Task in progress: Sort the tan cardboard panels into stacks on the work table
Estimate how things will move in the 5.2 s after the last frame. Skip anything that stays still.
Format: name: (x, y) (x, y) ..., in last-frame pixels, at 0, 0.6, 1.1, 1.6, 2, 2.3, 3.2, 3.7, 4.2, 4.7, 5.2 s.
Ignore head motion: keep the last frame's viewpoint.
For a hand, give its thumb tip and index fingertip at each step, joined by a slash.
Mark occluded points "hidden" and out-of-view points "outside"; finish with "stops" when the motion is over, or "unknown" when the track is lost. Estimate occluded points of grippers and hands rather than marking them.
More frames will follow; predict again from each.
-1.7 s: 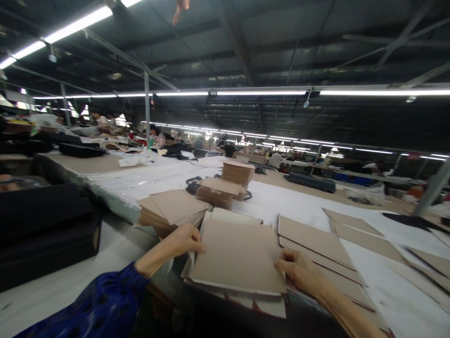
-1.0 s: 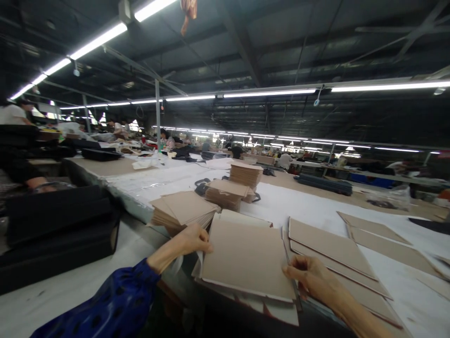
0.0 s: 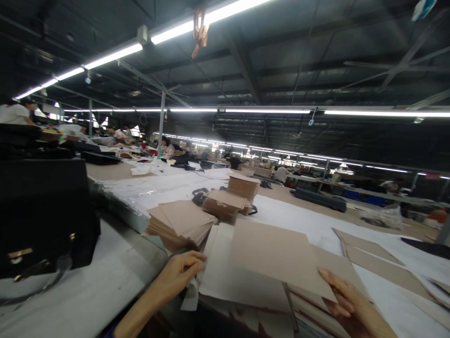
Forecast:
tan cardboard panel: (276, 257) (318, 253) (289, 250) (251, 276) (238, 283) (246, 268) (249, 261) (247, 265) (246, 273) stops
off-white panel with dark red edge: (226, 270) (245, 259) (239, 285) hidden hidden hidden hidden hidden hidden hidden hidden
left hand: (204, 262)/(204, 273) (252, 296)/(264, 300) (200, 255)/(211, 253) (216, 243)/(205, 252) (201, 247)/(191, 258) (209, 243)/(200, 252) (207, 243)/(203, 248) (211, 242)/(202, 247) (211, 255)/(205, 257) stops
right hand: (321, 273)/(325, 281) (382, 291)/(383, 292) (343, 278)/(340, 282) (305, 295)/(304, 299) unknown

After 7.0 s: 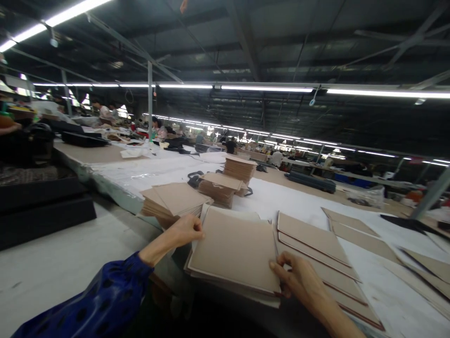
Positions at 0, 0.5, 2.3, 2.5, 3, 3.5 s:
left hand: (203, 235)/(200, 237) (202, 233)/(200, 234) (202, 235)/(224, 233) (203, 238)/(228, 241) (203, 240)/(230, 242) (197, 237)/(227, 233)
right hand: (273, 262)/(279, 273) (275, 263)/(280, 268) (278, 265)/(280, 262) (277, 266)/(275, 248) (277, 262)/(267, 239) (271, 252)/(266, 230)

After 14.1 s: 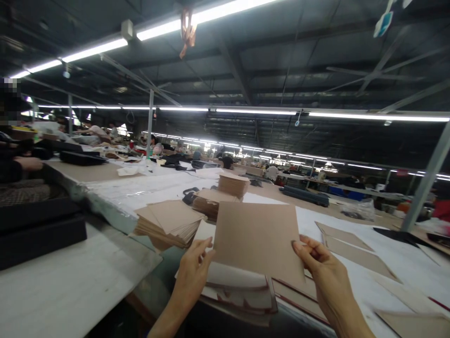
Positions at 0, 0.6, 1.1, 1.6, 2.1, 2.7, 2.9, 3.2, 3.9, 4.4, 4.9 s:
tan cardboard panel: (257, 241) (230, 252) (228, 254) (228, 256) (226, 259) stops
left hand: (212, 247)/(214, 238) (196, 241)/(196, 240) (196, 248)/(194, 246) (195, 255)/(195, 253) (192, 261)/(192, 255) (195, 263)/(198, 258) (195, 264)/(198, 259) (194, 266)/(198, 262) (194, 265)/(196, 268) stops
right hand: (293, 242)/(297, 238) (262, 251)/(269, 253) (256, 257)/(265, 257) (257, 259)/(263, 259) (257, 259)/(261, 259) (254, 257)/(261, 257) (252, 257)/(261, 257) (251, 258)/(261, 257) (256, 260)/(261, 257) stops

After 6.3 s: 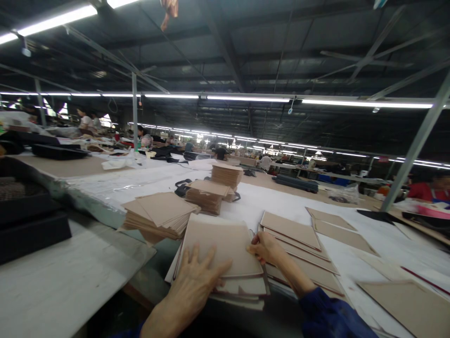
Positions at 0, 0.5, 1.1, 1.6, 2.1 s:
tan cardboard panel: (221, 249) (221, 249) (220, 249) (220, 246) (253, 250)
left hand: (213, 277)/(231, 262) (211, 277)/(230, 264) (210, 281)/(230, 266) (213, 276)/(230, 259) (199, 241)/(199, 231)
right hand: (250, 249)/(253, 245) (248, 247)/(254, 238) (243, 219)/(246, 212) (247, 245)/(247, 242) (284, 249)/(275, 240)

